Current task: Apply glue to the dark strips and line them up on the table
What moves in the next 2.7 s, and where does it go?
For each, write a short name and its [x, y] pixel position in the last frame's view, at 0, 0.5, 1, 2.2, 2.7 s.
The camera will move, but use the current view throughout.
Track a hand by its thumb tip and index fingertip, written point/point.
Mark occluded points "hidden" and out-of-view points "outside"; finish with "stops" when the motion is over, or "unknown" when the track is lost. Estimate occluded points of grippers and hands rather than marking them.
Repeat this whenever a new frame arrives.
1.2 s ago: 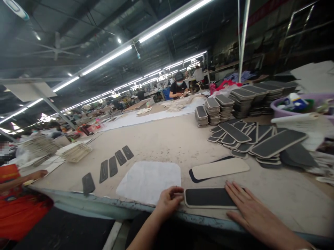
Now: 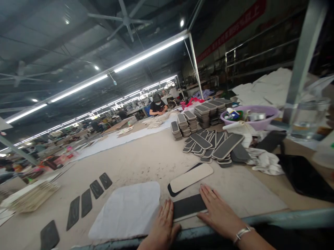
dark strip with beige border: [188, 206] [201, 201] [204, 202] [187, 196] [199, 149]
left hand: [179, 227]/[173, 204] [178, 219]/[179, 199] [188, 220]/[185, 201] [180, 188]/[183, 193] [187, 149]/[183, 147]
right hand: [196, 213]/[197, 191] [230, 172]/[222, 166] [225, 172]/[235, 163] [226, 170]/[226, 164] [210, 175]/[209, 171]

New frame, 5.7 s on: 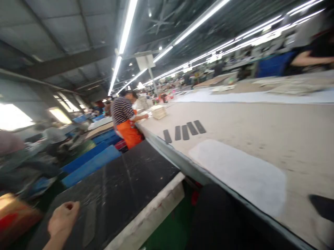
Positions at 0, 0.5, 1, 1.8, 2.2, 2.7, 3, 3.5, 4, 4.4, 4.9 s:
dark grey strip: [90, 222] [209, 164] outside outside outside outside outside outside outside outside outside

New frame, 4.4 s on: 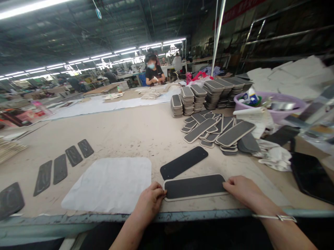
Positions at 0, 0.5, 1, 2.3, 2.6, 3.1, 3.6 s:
left hand: [164, 192]/[167, 199] [164, 193]/[167, 199] [164, 192]/[166, 199] [171, 201]/[169, 188] [166, 190]/[167, 179] [171, 193]/[170, 189] [171, 199]/[168, 189]
right hand: [226, 184]/[229, 192] [226, 184]/[237, 194] [183, 214]/[179, 185] [206, 183]/[212, 169] [210, 181]/[212, 164] [219, 172]/[218, 159] [223, 168]/[216, 172]

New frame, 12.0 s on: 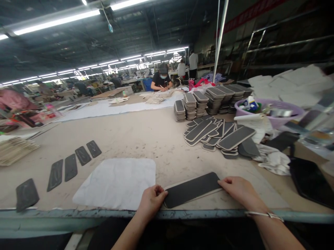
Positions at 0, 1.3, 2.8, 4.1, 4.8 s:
left hand: [165, 192]/[163, 196] [165, 188]/[165, 191] [169, 202]/[172, 200] [169, 202]/[171, 203] [167, 200]/[170, 204]
right hand: [220, 181]/[223, 190] [220, 181]/[223, 191] [221, 182]/[224, 192] [220, 183]/[225, 192] [183, 213]/[177, 189]

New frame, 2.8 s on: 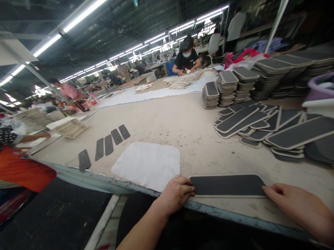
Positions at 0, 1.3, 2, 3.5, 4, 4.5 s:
black and beige backing piece: [228, 187] [228, 187] [228, 187] [224, 189] [237, 186] [235, 203]
dark grey strip: [228, 185] [226, 186] [226, 183] [223, 185] [227, 181] [223, 195]
left hand: [195, 193]/[198, 192] [194, 193]/[197, 194] [193, 191]/[196, 195] [205, 193]/[197, 178] [204, 181]/[200, 169] [206, 200]/[205, 195]
right hand: [265, 187]/[269, 199] [266, 188]/[271, 200] [211, 208]/[205, 183] unknown

